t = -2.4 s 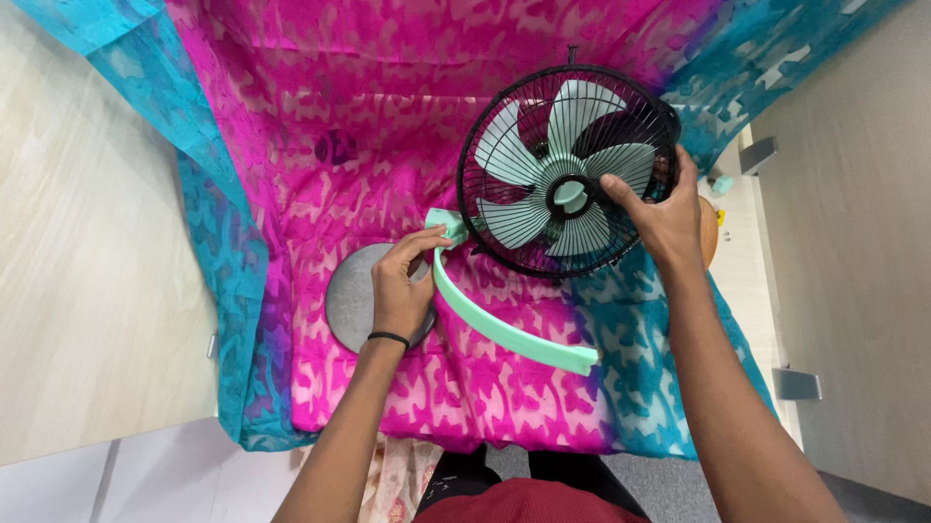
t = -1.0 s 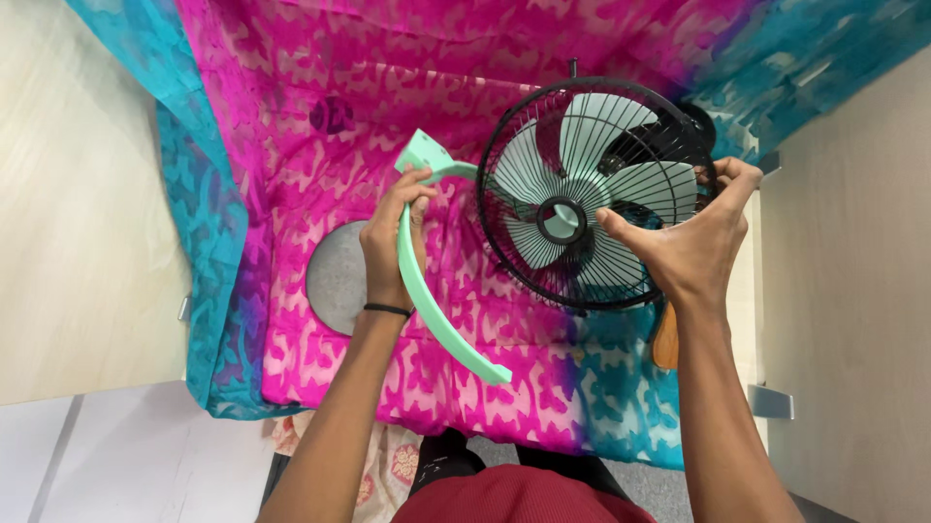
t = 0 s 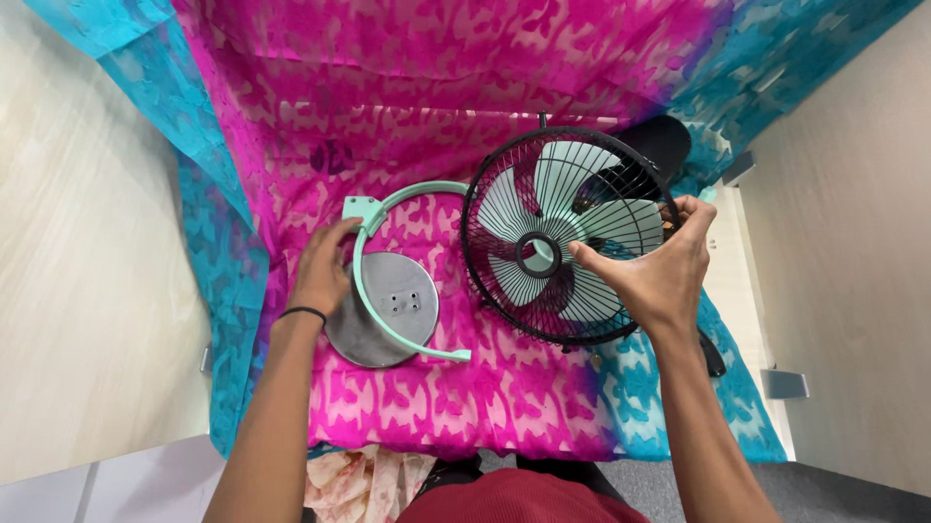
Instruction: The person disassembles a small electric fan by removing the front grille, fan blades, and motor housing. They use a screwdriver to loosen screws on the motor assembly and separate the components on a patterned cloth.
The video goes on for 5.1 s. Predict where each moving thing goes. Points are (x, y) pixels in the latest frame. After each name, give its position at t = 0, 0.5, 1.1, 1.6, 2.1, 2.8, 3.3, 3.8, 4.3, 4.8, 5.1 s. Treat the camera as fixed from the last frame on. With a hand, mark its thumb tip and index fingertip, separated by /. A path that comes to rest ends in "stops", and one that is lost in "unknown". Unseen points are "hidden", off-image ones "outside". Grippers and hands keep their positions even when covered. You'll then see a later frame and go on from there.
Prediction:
black wire front grille: (560, 241) (561, 237) (576, 232) (588, 232) (574, 232) (573, 221) (562, 224) (576, 219) (582, 223) stops
mint green five-blade propeller: (564, 232) (566, 231) (592, 227) (602, 222) (588, 222) (579, 225) (564, 230) (584, 224) stops
black rear grille with motor: (573, 231) (573, 229) (591, 230) (600, 227) (586, 227) (586, 226) (573, 231) (588, 225) stops
left hand: (335, 258)/(356, 218) (586, 314)/(530, 208) (681, 278)/(606, 161) (681, 269)/(619, 166) (680, 247)/(600, 155) (577, 319)/(548, 229) (573, 326)/(536, 242) (582, 322)/(550, 235) (582, 327)/(556, 240) stops
right hand: (573, 244)/(670, 202) (572, 240)/(673, 217) (676, 206)/(676, 223) (688, 160)/(676, 168) (691, 237)/(662, 221) (644, 305)/(644, 282) (591, 320)/(621, 301) (614, 314)/(642, 292) (618, 313)/(646, 297) (619, 313)/(651, 305) (640, 333)/(645, 309)

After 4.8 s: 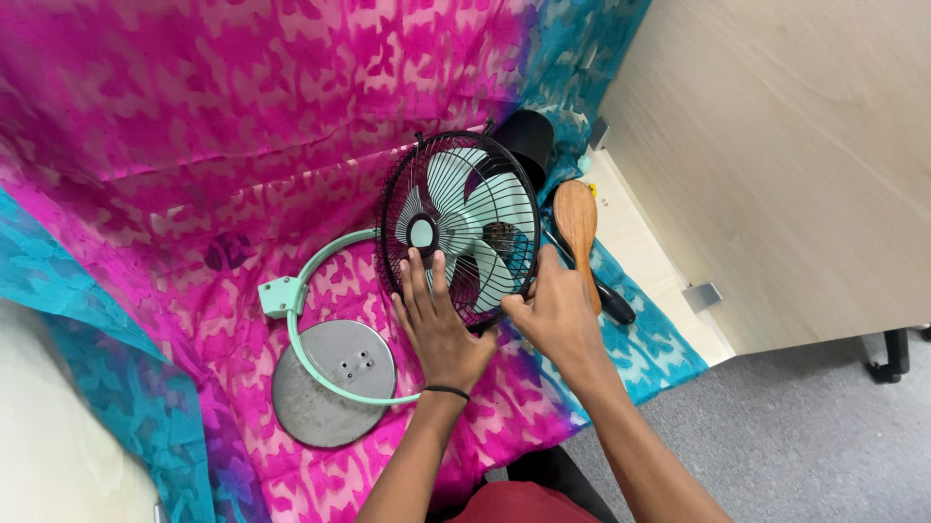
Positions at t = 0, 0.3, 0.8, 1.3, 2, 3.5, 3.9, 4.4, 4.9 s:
black wire front grille: (454, 230) (456, 228) (448, 234) (440, 234) (431, 262) (458, 294) (460, 302) (464, 302) (517, 302)
mint green five-blade propeller: (461, 230) (460, 228) (455, 234) (444, 237) (435, 257) (446, 282) (441, 293) (451, 290) (483, 281)
black rear grille with motor: (464, 231) (465, 231) (460, 236) (453, 236) (445, 258) (444, 271) (439, 279) (447, 278) (495, 267)
left hand: (497, 320)/(435, 253) (494, 322)/(434, 250) (487, 335)/(432, 252) (482, 332)/(407, 250) (370, 301)/(373, 336) (364, 277)/(331, 305) (405, 252)/(356, 293) (408, 257)/(362, 298) (505, 272)/(435, 271)
right hand: (512, 292)/(536, 275) (540, 303)/(539, 280) (510, 279)/(573, 219) (474, 264)/(524, 206) (453, 228)/(468, 189) (520, 345)/(522, 314) (519, 334)/(521, 336) (571, 310)/(561, 283) (600, 216)/(591, 228)

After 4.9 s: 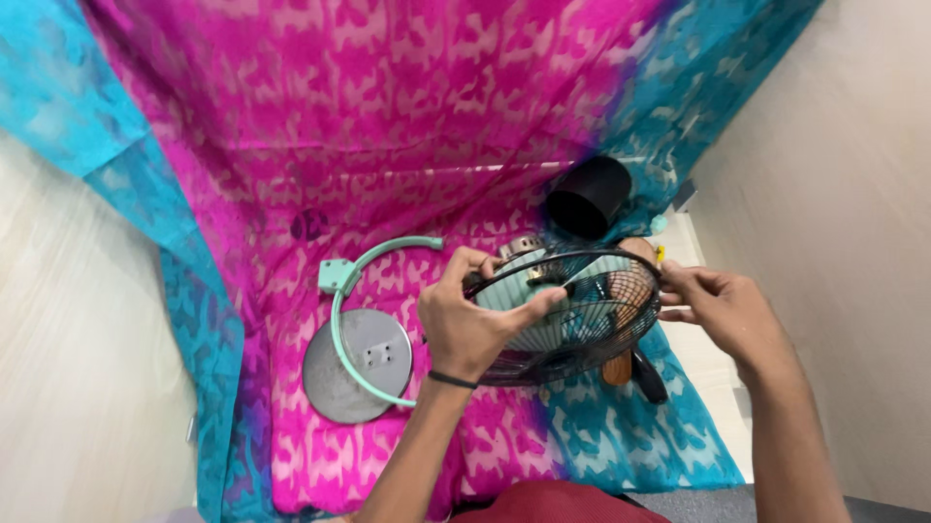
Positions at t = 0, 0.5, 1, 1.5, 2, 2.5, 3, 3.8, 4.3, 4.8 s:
black wire front grille: (563, 325) (547, 323) (540, 322) (537, 325) (557, 323) (546, 307) (524, 309) (530, 308) (537, 311) (533, 262)
mint green five-blade propeller: (535, 298) (529, 298) (525, 304) (521, 306) (539, 302) (543, 297) (529, 307) (541, 302) (543, 302) (538, 261)
black rear grille with motor: (550, 288) (538, 287) (528, 292) (524, 294) (548, 292) (540, 283) (519, 293) (530, 295) (537, 297) (536, 271)
left hand: (555, 291)/(492, 277) (514, 282)/(462, 281) (519, 299)/(459, 292) (514, 302)/(452, 294) (561, 286)/(493, 272) (493, 246)/(469, 203) (493, 245)/(435, 189) (505, 348)/(476, 324) (473, 305)/(439, 291) (464, 248)/(430, 262)
right hand: (667, 263)/(658, 273) (634, 259)/(646, 271) (619, 245)/(640, 284) (607, 243)/(623, 258) (512, 293)/(541, 249) (482, 256)/(538, 228) (466, 221)/(505, 223) (453, 271)/(475, 218) (584, 345)/(659, 304) (588, 247)/(636, 235)

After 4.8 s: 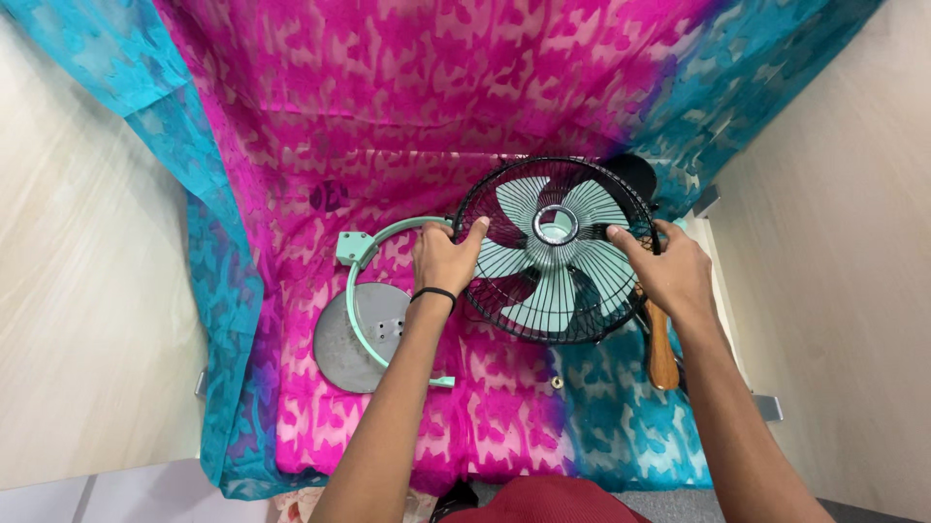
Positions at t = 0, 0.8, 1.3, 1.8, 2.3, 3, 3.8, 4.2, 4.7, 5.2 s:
black wire front grille: (556, 244) (546, 262) (505, 215) (339, 220) (319, 245) (330, 254) stops
mint green five-blade propeller: (554, 245) (548, 271) (532, 264) (532, 264) (532, 264) (521, 261) (547, 214) (547, 235) (565, 232) (340, 204)
black rear grille with motor: (556, 254) (547, 276) (525, 270) (525, 270) (525, 270) (525, 270) (522, 262) (535, 273) (524, 276) (524, 276)
left hand: (486, 223)/(447, 234) (481, 250)/(435, 235) (429, 217)/(385, 206) (276, 257)/(281, 248) (259, 269)/(264, 270) (420, 271)/(391, 253) (437, 267)/(444, 268) (481, 251)/(476, 240) (511, 243)/(528, 246) (313, 237)/(324, 232)
right hand: (613, 235)/(658, 230) (592, 255)/(636, 246) (586, 210)/(612, 192) (446, 277)/(460, 230) (599, 303)/(615, 288) (503, 276)/(564, 249) (519, 218)/(584, 186) (518, 240)/(584, 209) (534, 242)/(599, 206) (566, 262)/(592, 243)

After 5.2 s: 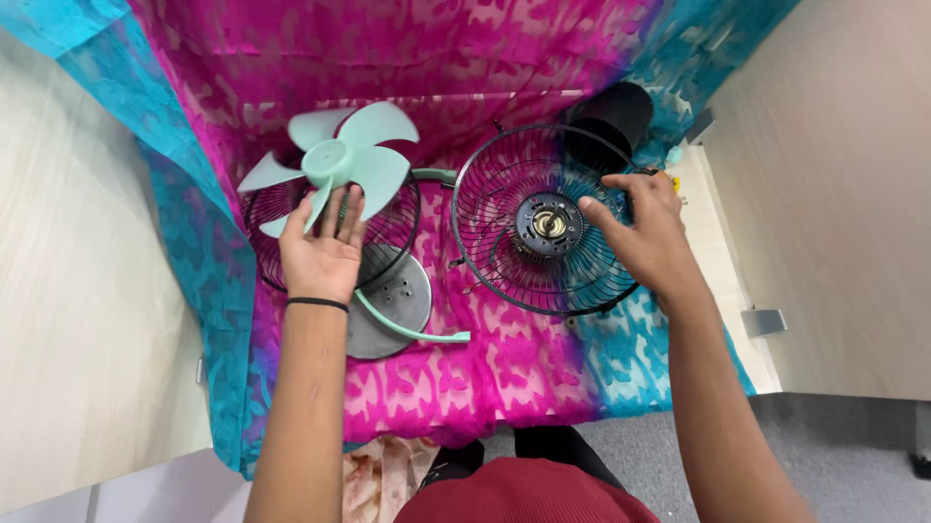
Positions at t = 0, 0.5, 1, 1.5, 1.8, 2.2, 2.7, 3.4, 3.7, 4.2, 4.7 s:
black rear grille with motor: (548, 222) (548, 222) (548, 222) (548, 222) (548, 222) (548, 222) (548, 222) (546, 232) (534, 232) stops
black-handled screwdriver: (685, 296) (685, 296) (685, 296) (656, 299) (663, 301) (699, 298) (713, 294) (825, 218) (637, 215) (625, 204) (629, 205)
left hand: (303, 201)/(314, 194) (354, 232)/(382, 238) (443, 236)/(426, 234) (439, 250)/(410, 237) (479, 238)/(463, 216) (711, 288)/(714, 274) (704, 385)/(647, 307) (538, 243)/(525, 211) (555, 257)/(552, 204) (546, 253)/(545, 231) (550, 254)/(551, 238)
right hand: (585, 208)/(609, 184) (667, 223)/(677, 212) (660, 291)/(665, 281) (659, 319)/(665, 291) (658, 325)/(676, 304) (701, 307)/(699, 314) (723, 308)/(715, 316) (806, 207)/(822, 192) (623, 189)/(647, 169) (624, 184)/(645, 167) (623, 177)/(653, 164)

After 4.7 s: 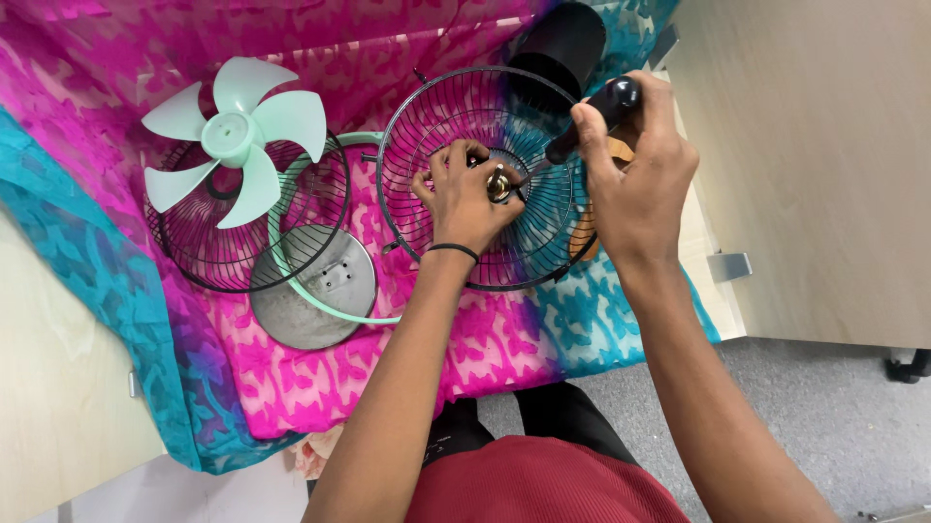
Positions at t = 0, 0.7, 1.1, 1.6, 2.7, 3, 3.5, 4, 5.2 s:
black-handled screwdriver: (570, 139) (542, 131) (536, 136) (527, 137) (533, 142) (537, 135) (534, 139) (545, 143) (562, 120)
left hand: (515, 204)/(514, 186) (523, 199)/(515, 181) (522, 201)/(514, 181) (522, 201)/(514, 177) (524, 201)/(516, 177) (525, 199)/(514, 173) (525, 200)/(495, 145) (525, 204)/(496, 148) (535, 202)/(516, 159)
right hand: (576, 106)/(610, 85) (539, 127)/(543, 103) (529, 125)/(565, 101) (530, 154)/(494, 108) (529, 144)/(516, 107) (538, 119)/(543, 104) (538, 164)/(499, 87) (556, 145)/(532, 86) (550, 144)/(510, 91)

